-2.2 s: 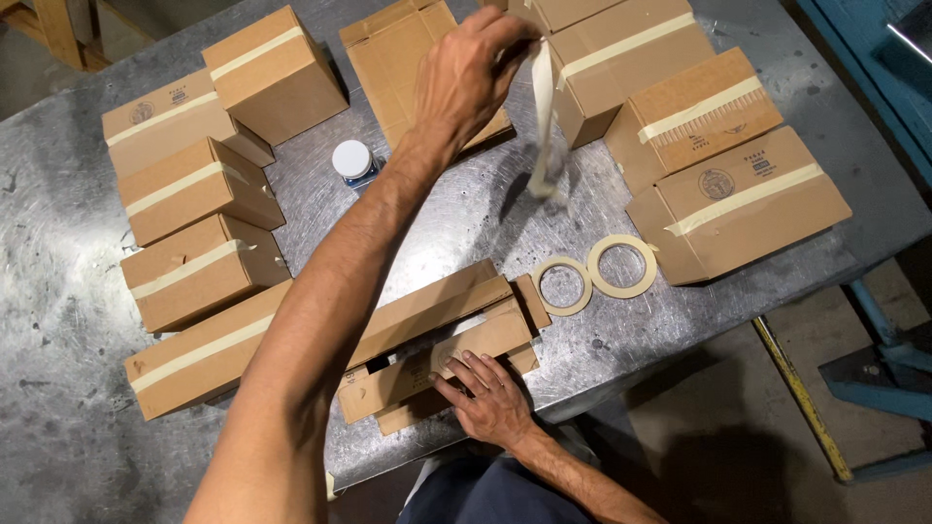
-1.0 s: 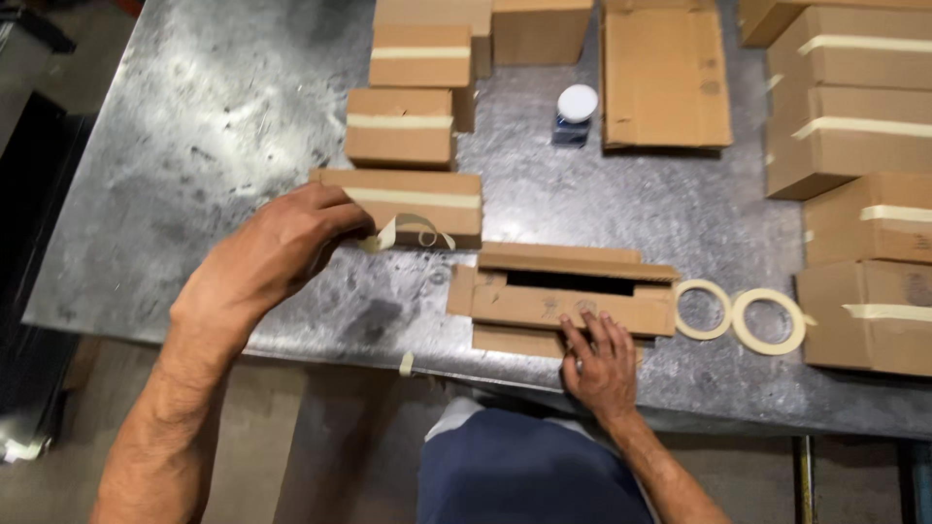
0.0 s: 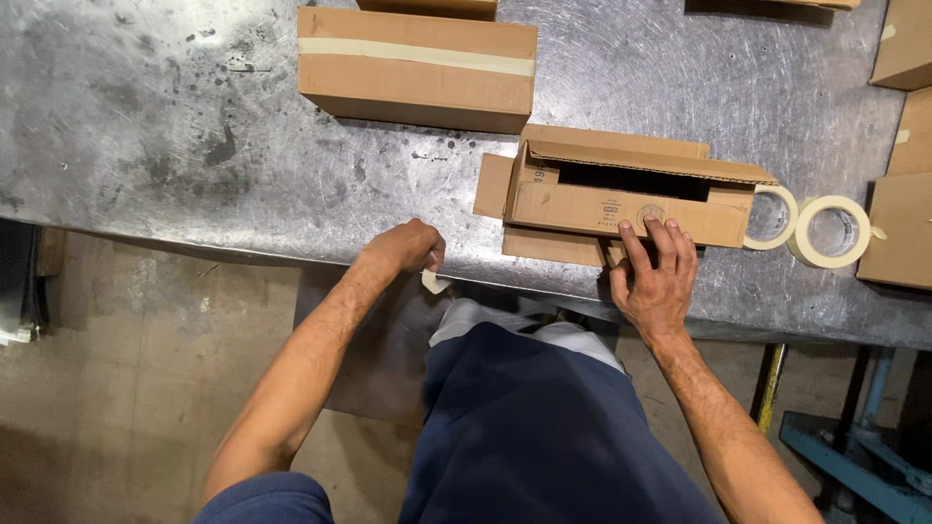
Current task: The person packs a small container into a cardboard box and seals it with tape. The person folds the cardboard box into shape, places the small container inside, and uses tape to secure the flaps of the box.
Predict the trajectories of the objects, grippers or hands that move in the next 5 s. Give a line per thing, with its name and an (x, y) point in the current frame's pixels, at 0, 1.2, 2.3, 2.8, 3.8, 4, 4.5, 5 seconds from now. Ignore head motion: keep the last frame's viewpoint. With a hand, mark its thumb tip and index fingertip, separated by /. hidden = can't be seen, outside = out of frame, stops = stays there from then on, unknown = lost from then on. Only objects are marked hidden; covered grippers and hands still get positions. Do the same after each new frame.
long printed cardboard box: (626, 196) (625, 203) (640, 190) (640, 195) (661, 211) (662, 203) (689, 147) (758, 93)
left hand: (436, 272)/(438, 266) (514, 229)/(540, 228) (501, 199)/(490, 122) (538, 149)/(534, 152) (557, 236)/(585, 224) (558, 239)/(614, 215) (633, 136)/(633, 21) (708, 77)/(721, 31)
right hand: (628, 259)/(621, 224) (700, 269)/(704, 255) (762, 222)/(812, 159) (793, 145)/(770, 145) (835, 194)/(766, 192) (801, 173)/(754, 184) (785, 156)/(802, 113) (787, 158)/(791, 132)

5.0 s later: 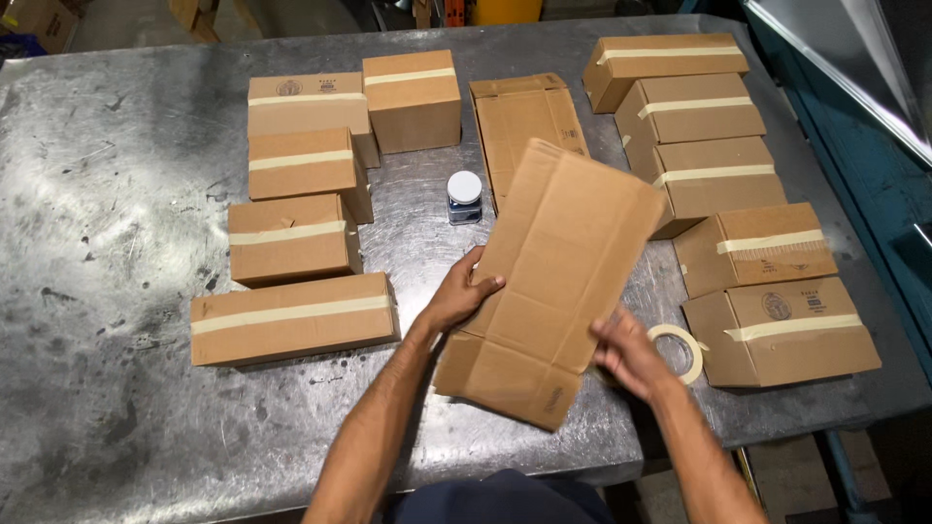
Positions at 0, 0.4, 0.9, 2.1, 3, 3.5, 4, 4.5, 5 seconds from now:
long printed cardboard box: (550, 279) (585, 165) (549, 111) (550, 131) (546, 151) stops
long plain cardboard box: (294, 320) (294, 320) (294, 320) (294, 320) (294, 320) (354, 306) (487, 317) stops
strip of masking tape: (291, 313) (291, 313) (291, 313) (291, 313) (291, 313) (291, 313) (291, 313) (291, 313) (490, 310)
left hand: (511, 279)/(509, 247) (535, 225)/(519, 212) (531, 196)/(515, 195) (559, 207)/(545, 181) (266, 281)/(261, 282) (271, 323)/(272, 315) (412, 338)/(395, 321) (431, 336)/(388, 325) (433, 334)/(390, 323)
right hand: (591, 318)/(591, 295) (616, 257)/(630, 233) (594, 175)/(610, 159) (561, 200)/(561, 178) (468, 259)/(464, 246) (438, 292)/(451, 281) (566, 319)/(579, 301) (585, 307)/(592, 287) (597, 306)/(609, 284)

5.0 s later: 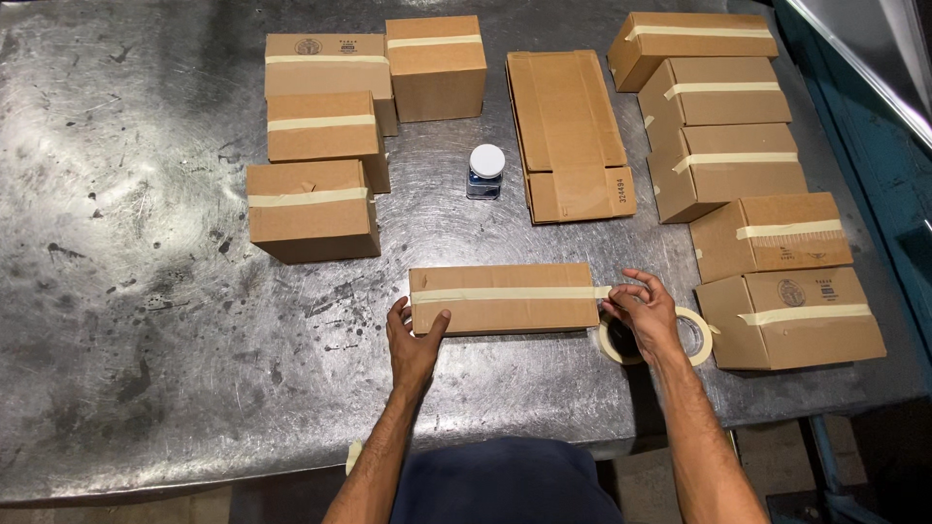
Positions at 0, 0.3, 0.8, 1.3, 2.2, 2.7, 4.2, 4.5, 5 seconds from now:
strip of masking tape: (510, 293) (499, 292) (472, 292) (487, 292) (489, 293) (502, 290) (469, 199) stops
left hand: (451, 314)/(406, 301) (450, 314)/(402, 301) (451, 313)/(462, 306) (473, 353)/(474, 322) (496, 371)/(505, 329) (498, 375)/(504, 329) (496, 376)/(505, 329) stops
right hand: (613, 294)/(625, 272) (577, 288)/(590, 257) (514, 315)/(523, 280) (549, 278)/(558, 243) (539, 263)/(537, 233) (490, 215)/(480, 191) (504, 99)/(512, 83) (519, 101)/(530, 90) (522, 98)/(534, 87)

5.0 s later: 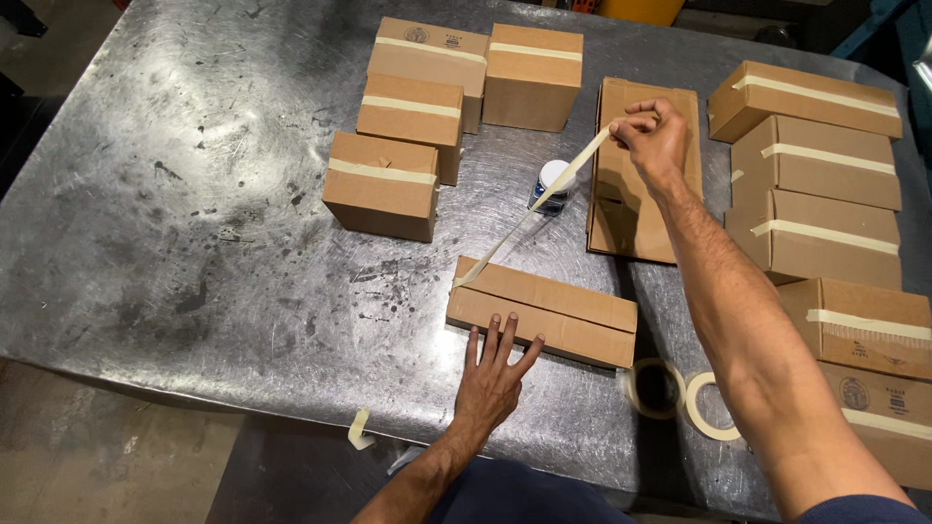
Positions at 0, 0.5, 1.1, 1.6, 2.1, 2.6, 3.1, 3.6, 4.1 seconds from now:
strip of masking tape: (536, 205) (520, 180) (536, 228) (511, 200) (523, 88) (628, 190) (624, 258) (646, 354) outside
left hand: (511, 381)/(540, 336) (512, 378)/(541, 333) (531, 340)/(546, 324) (516, 337)/(545, 322) (518, 336)/(542, 320) (517, 335)/(545, 319) (529, 341)/(545, 325) (532, 345)/(548, 327) (528, 339)/(548, 325)
right hand: (611, 120)/(626, 112) (583, 79)/(595, 69) (620, 167)/(615, 163) (562, 114)/(573, 113) (631, 69)/(635, 76) (712, 192)/(716, 197) (693, 306)/(697, 306) (669, 394)/(675, 388) outside

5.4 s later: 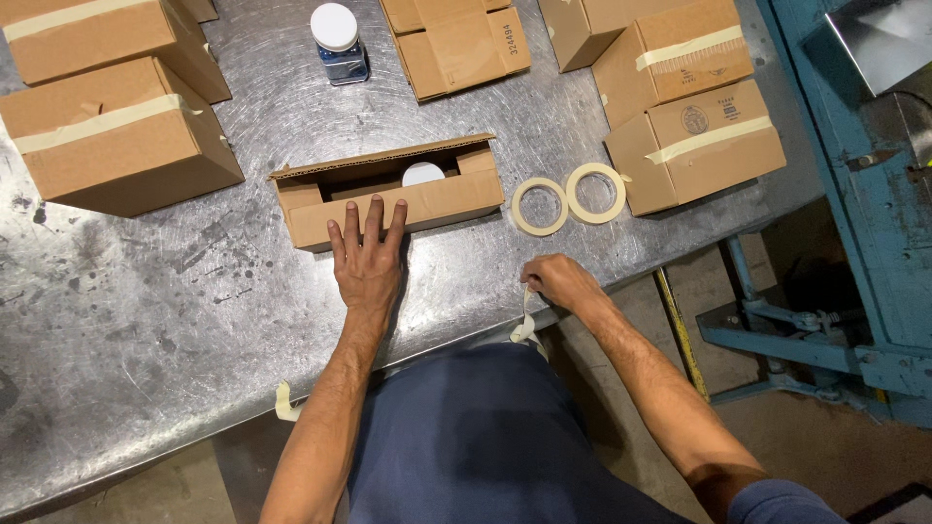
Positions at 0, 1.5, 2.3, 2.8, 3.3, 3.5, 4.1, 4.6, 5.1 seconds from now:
left hand: (389, 227)/(402, 203) (389, 226)/(403, 201) (391, 229)/(402, 203) (391, 228)/(402, 203) (390, 229)/(401, 204) (390, 229)/(401, 203) (389, 231)/(401, 205) (387, 222)/(375, 190) (377, 272)/(364, 252)
right hand: (529, 287)/(527, 284) (538, 319)/(517, 292) (538, 304)/(535, 289) (540, 307)/(538, 305) (539, 297)/(537, 297) (542, 293)/(538, 290) (562, 284)/(556, 286) (478, 211)/(490, 162) (518, 213)/(480, 196)

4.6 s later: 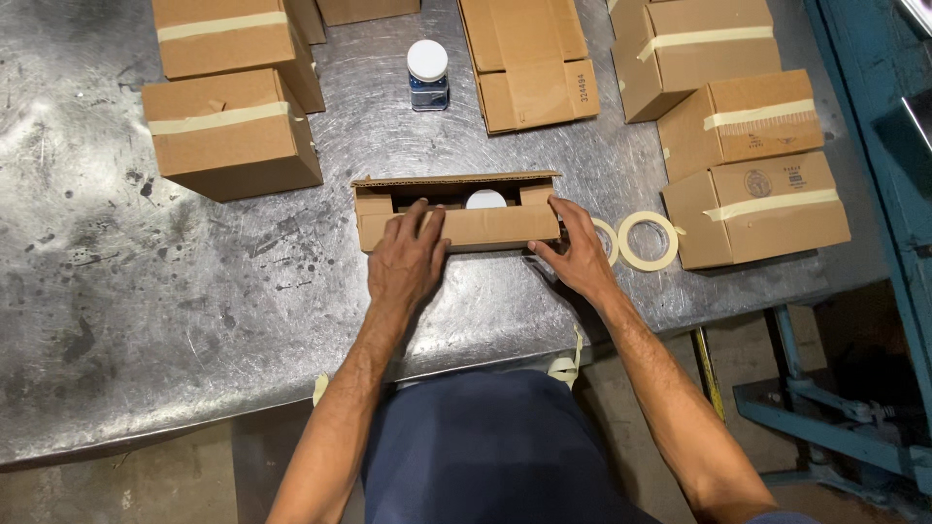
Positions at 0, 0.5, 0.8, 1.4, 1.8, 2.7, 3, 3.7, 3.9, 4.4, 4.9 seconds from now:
long plain cardboard box: (457, 213) (457, 222) (461, 212) (455, 206) (462, 218) (461, 232) (468, 236) (460, 230) (458, 225) (459, 235) (455, 233)
small jar with white lid: (485, 201) (485, 201) (485, 201) (485, 201) (485, 201) (477, 237) (428, 96) (422, 74) stops
left hand: (446, 239)/(441, 208) (430, 283)/(421, 263) (395, 237)/(391, 210) (341, 234)/(324, 185) (348, 229)/(364, 175) (374, 219)/(366, 191) (376, 220)/(368, 193) (372, 220)/(361, 187) (362, 207)/(330, 173) (348, 247)/(361, 265) (346, 257)/(350, 249)
right hand: (532, 241)/(551, 197) (570, 249)/(537, 228) (581, 237)/(554, 202) (568, 200)/(581, 158) (543, 206)/(541, 186) (475, 257)/(476, 211) (430, 115)/(425, 48) (384, 55)/outside (488, 52)/(491, 36) (568, 210)/(564, 226) (567, 229)/(557, 221)

